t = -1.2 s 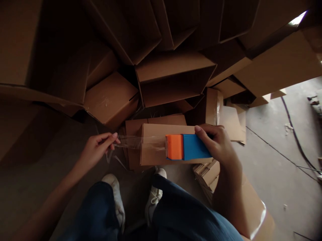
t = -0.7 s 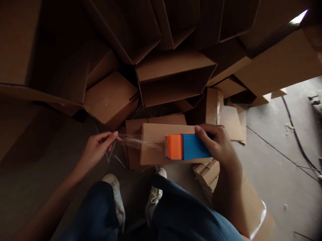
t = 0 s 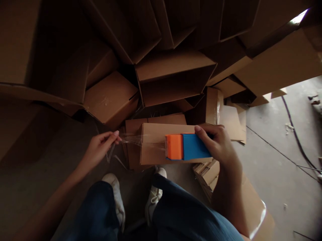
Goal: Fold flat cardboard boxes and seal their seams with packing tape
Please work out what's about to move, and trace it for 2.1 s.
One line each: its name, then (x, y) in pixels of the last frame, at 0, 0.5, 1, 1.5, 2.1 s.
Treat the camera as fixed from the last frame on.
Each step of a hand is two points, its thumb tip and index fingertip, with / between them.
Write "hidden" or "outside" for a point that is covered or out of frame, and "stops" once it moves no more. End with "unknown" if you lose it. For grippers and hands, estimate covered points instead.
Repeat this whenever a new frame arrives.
blue and orange tape dispenser: (188, 147) (187, 147) (188, 147) (187, 147) (178, 144)
strip of clear packing tape: (141, 141) (141, 143) (141, 143) (141, 145) (134, 142)
left hand: (123, 132)/(121, 141) (121, 148)/(119, 146) (120, 147)/(122, 140) (117, 141)/(118, 142) (116, 135)/(111, 138)
right hand: (192, 127)/(206, 141) (192, 127)/(207, 141) (193, 127)/(208, 140) (192, 126)/(207, 140) (185, 125)/(194, 139)

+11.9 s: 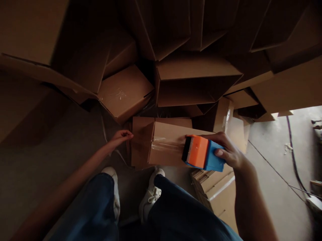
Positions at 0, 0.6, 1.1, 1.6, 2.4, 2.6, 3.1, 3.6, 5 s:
left hand: (135, 136)/(132, 137) (142, 137)/(139, 138) (144, 137)/(141, 137) (132, 133)/(135, 131) (153, 137)/(150, 127) (155, 137)/(149, 125) (154, 131)/(150, 117) (154, 138)/(154, 120) (155, 172)/(174, 127)
right hand: (212, 153)/(193, 145) (210, 151)/(192, 143) (211, 154)/(192, 143) (211, 155)/(191, 141) (213, 152)/(191, 134) (212, 152)/(193, 127) (210, 150)/(213, 152) (210, 150)/(215, 152) (209, 148)/(211, 155)

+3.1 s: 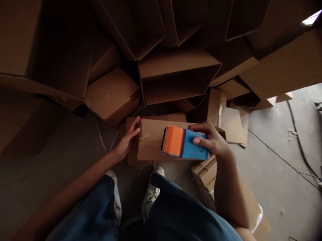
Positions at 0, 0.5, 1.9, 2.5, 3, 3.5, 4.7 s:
small brown cardboard box: (167, 141) (169, 141) (167, 143) (163, 147) (162, 147) (159, 144) (163, 145)
blue and orange tape dispenser: (185, 143) (186, 143) (185, 144) (161, 154) (161, 154) (173, 151) hidden
left hand: (141, 128)/(140, 116) (142, 135)/(143, 118) (145, 168)/(159, 122) (118, 143)/(129, 114) (132, 118)/(136, 119) (133, 119)/(134, 121) (135, 118)/(135, 121)
right hand: (189, 140)/(197, 142) (189, 140)/(199, 142) (189, 138)/(196, 145) (164, 147)/(174, 153) (164, 147)/(174, 153) (171, 143)/(189, 154) unknown

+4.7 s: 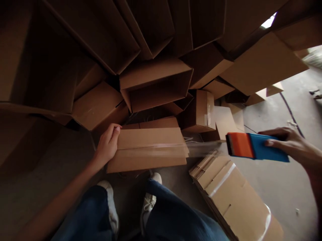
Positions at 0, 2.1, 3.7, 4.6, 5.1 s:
small brown cardboard box: (148, 150) (144, 149) (144, 149) (143, 151) (122, 162)
blue and orange tape dispenser: hidden (234, 141) (201, 143) (184, 138) (176, 135)
left hand: (118, 127)/(120, 130) (131, 139)/(118, 125) (131, 139)/(120, 125) (131, 139)/(120, 125) (103, 148)/(98, 130)

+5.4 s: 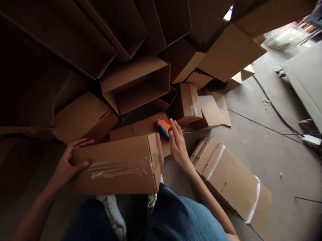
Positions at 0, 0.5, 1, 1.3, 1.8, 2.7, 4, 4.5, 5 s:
small brown cardboard box: (117, 165) (128, 156) (130, 155) (130, 155) (131, 154) (132, 159) (130, 157) (132, 159) (132, 162)
left hand: (93, 157)/(87, 140) (109, 143)/(96, 132) (109, 151)/(103, 138) (110, 151)/(102, 140) (114, 149)/(102, 128) (119, 133)/(122, 133) (128, 147)/(126, 137) (129, 154)/(126, 136) (130, 156)/(126, 140)
right hand: (172, 132)/(170, 118) (157, 130)/(159, 115) (151, 145)/(156, 120) (149, 147)/(153, 127) (150, 145)/(158, 117) (127, 131)/(126, 128) (129, 132)/(132, 130) (126, 134)/(133, 137) (127, 138)/(132, 140)

